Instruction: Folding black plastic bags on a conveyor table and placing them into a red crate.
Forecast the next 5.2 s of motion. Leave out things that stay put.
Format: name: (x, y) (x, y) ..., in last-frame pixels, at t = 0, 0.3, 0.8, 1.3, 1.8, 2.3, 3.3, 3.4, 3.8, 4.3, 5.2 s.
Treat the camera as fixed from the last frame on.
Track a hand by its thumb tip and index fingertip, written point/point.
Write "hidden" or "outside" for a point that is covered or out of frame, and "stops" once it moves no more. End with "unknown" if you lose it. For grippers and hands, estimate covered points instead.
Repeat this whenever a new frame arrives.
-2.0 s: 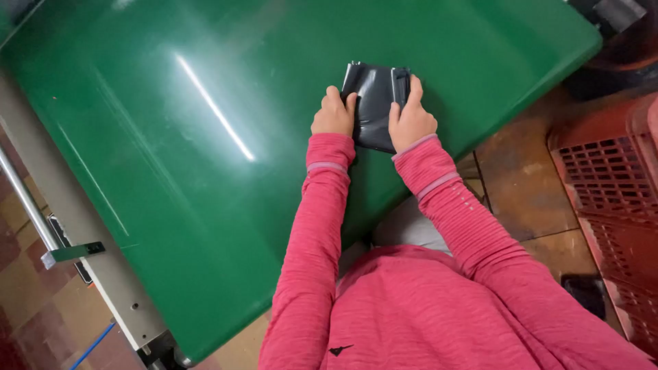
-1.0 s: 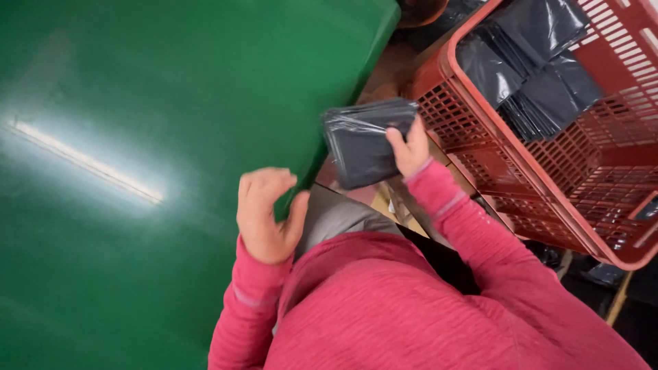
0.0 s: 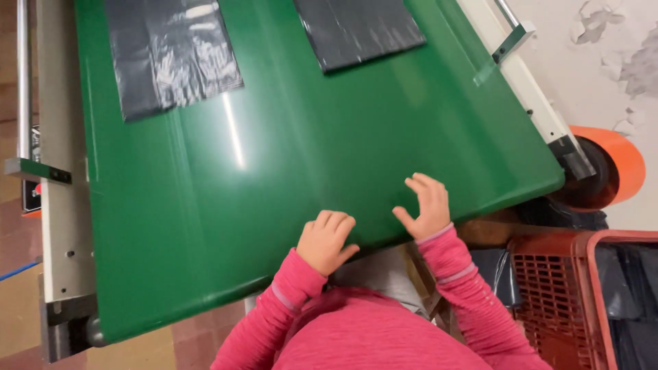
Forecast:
black plastic bag: (357, 21) (357, 21) (388, 113) (363, 131) (356, 125) (364, 132) (372, 161) (376, 169) (396, 178) (407, 196) (407, 196)
black plastic bag: (173, 46) (173, 46) (173, 46) (173, 46) (173, 46) (173, 46) (173, 46) (173, 46) (173, 46) (173, 46) (25, 223)
left hand: (353, 246)/(351, 221) (358, 259)/(359, 231) (377, 215)/(386, 199) (313, 124)/(315, 119) (302, 119)/(289, 111) (337, 112)/(323, 91) (325, 194)/(324, 186) (330, 209)/(328, 205) (370, 161)/(364, 164) (353, 201)/(335, 165) (92, 254)/(89, 246)
right hand: (399, 205)/(413, 180) (387, 240)/(407, 200) (447, 212)/(446, 184) (434, 112)/(436, 100) (388, 83)/(392, 65) (385, 95)/(391, 78) (382, 192)/(378, 172) (353, 215)/(345, 185) (410, 200)/(407, 188) (396, 211)/(424, 194) (252, 208)/(248, 201)

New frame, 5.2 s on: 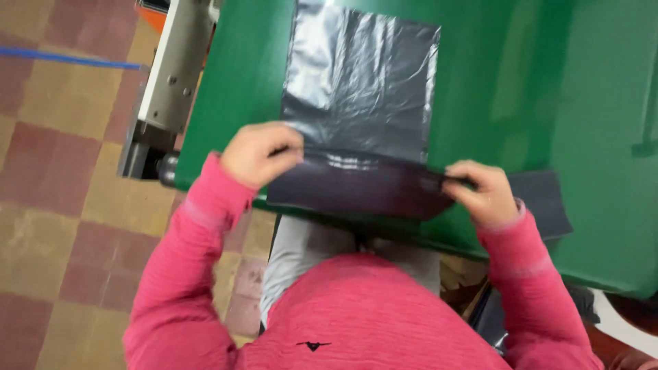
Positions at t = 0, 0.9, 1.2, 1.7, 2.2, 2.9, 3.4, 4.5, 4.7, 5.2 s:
black plastic bag: (360, 128) (357, 101) (355, 129) (358, 150) (390, 165) (514, 240) (601, 275) outside outside outside
left hand: (296, 155)/(297, 146) (324, 41)/(334, 57) (262, 73)/(304, 84) (288, 171)/(296, 162) (352, 125)/(348, 145) (500, 234)/(507, 236) (588, 251)/(589, 224) (520, 362)/(533, 362) (510, 354)/(520, 353) (497, 334)/(503, 323)
right hand: (448, 186)/(448, 177) (399, 56)/(404, 42) (407, 143)/(409, 134) (394, 193)/(390, 171) (399, 201)/(395, 197) (521, 258)/(555, 253) (614, 295)/outside outside outside (566, 340)/(579, 346)

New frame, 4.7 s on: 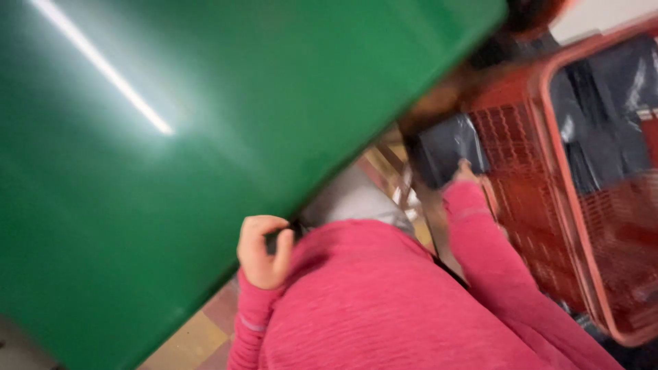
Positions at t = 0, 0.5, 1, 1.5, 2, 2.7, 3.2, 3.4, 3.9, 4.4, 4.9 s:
black plastic bag: hidden outside outside (145, 86) (152, 94) (213, 65) (230, 77) (248, 92) (293, 121) (306, 108) (299, 129)
black plastic bag: hidden (111, 220) (111, 220) (111, 220) (111, 220) (111, 220) (111, 220) (111, 220) (111, 220) (111, 220) (150, 245)
left hand: (283, 229)/(277, 225) (285, 218)/(272, 209) (302, 194)/(282, 160) (301, 175)/(293, 143) (161, 101)/(170, 98) (151, 69)/(134, 75) (159, 112)/(196, 83) (180, 132)/(193, 116) (287, 177)/(278, 174) (260, 127)/(240, 126) (168, 364)/(111, 357)
right hand: (464, 160)/(470, 179) (369, 143)/(378, 137) (310, 144)/(310, 101) (369, 135)/(349, 104) (273, 21)/(271, 5) (228, 1)/outside (284, 61)/(278, 57) (311, 88)/(303, 86) (298, 181)/(281, 173) (327, 130)/(318, 120) (219, 342)/(173, 331)

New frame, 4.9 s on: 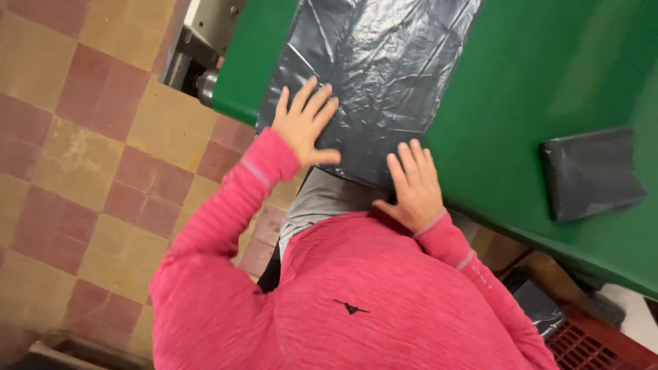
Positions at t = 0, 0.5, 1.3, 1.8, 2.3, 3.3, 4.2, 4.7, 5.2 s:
black plastic bag: (370, 72) (364, 76) (390, 49) (402, 54) (400, 69) (458, 116) (611, 191) (621, 195) outside
left hand: (340, 159)/(334, 101) (287, 150)/(296, 138) outside outside (355, 58)/(345, 1) (472, 88)/(460, 74) (619, 176)/(631, 142) (618, 175)/(638, 151) outside
right hand: (376, 200)/(394, 155) (376, 179)/(367, 164) outside outside (454, 103)/(452, 90) (472, 139)/(467, 136) (630, 212)/outside (654, 204)/outside outside

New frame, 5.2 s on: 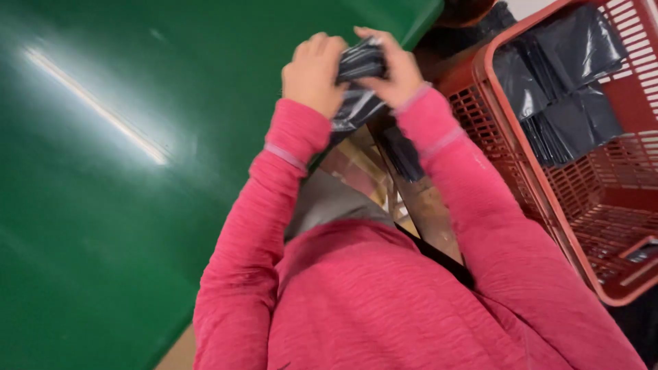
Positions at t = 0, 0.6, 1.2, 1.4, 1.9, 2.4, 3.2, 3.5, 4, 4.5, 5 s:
black plastic bag: (357, 84) (427, 155) (412, 155) stops
black plastic bag: hidden hidden outside outside (158, 99) (139, 165) (197, 112) (197, 121) (215, 142) (246, 145) (259, 132)
left hand: (343, 82)/(343, 50) (317, 271)/(315, 260) (269, 279)/(258, 268) (267, 247)/(245, 226) (265, 202)/(234, 165) (173, 222)/(163, 232) (110, 118)/(84, 112) (114, 142)/(152, 114) (193, 200)/(143, 190) (249, 210)/(241, 205) (208, 145)/(195, 149)
right hand: (358, 81)/(361, 33) (438, 169)/(437, 174) (309, 194)/(311, 174) (258, 189)/(257, 151) (299, 153)/(273, 124) (272, 116)/(260, 108) (185, 45)/(174, 23) (188, 78)/(175, 71) (273, 140)/(264, 140) (250, 206)/(235, 200) (278, 152)/(269, 142)

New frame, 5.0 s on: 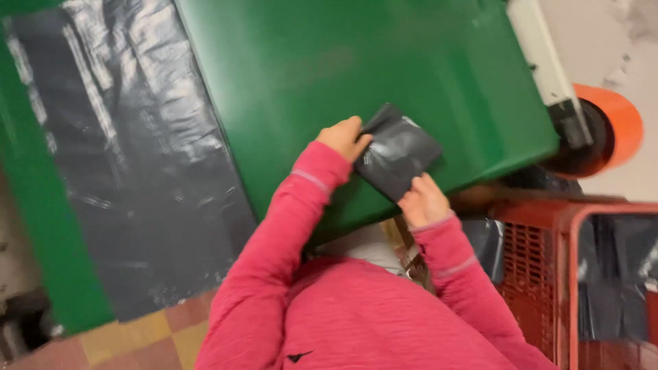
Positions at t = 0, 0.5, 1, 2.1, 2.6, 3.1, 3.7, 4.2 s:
black plastic bag: (397, 151) (379, 154) stops
black plastic bag: (129, 154) (147, 188) (122, 185) (177, 129) (171, 149) (170, 161) (237, 153) (369, 149)
left hand: (371, 136)/(356, 131) (163, 255)/(112, 219) (104, 304)/(95, 286) (91, 89)/(74, 80) (48, 149)/(85, 142) (125, 221)/(122, 219) (198, 148)/(188, 145) (337, 141)/(324, 132)
right hand: (416, 178)/(412, 166) (228, 280)/(204, 237) (210, 265)/(203, 265) (183, 71)/(181, 55) (196, 157)/(184, 153) (158, 218)/(127, 200) (256, 162)/(247, 159) (387, 160)/(420, 146)

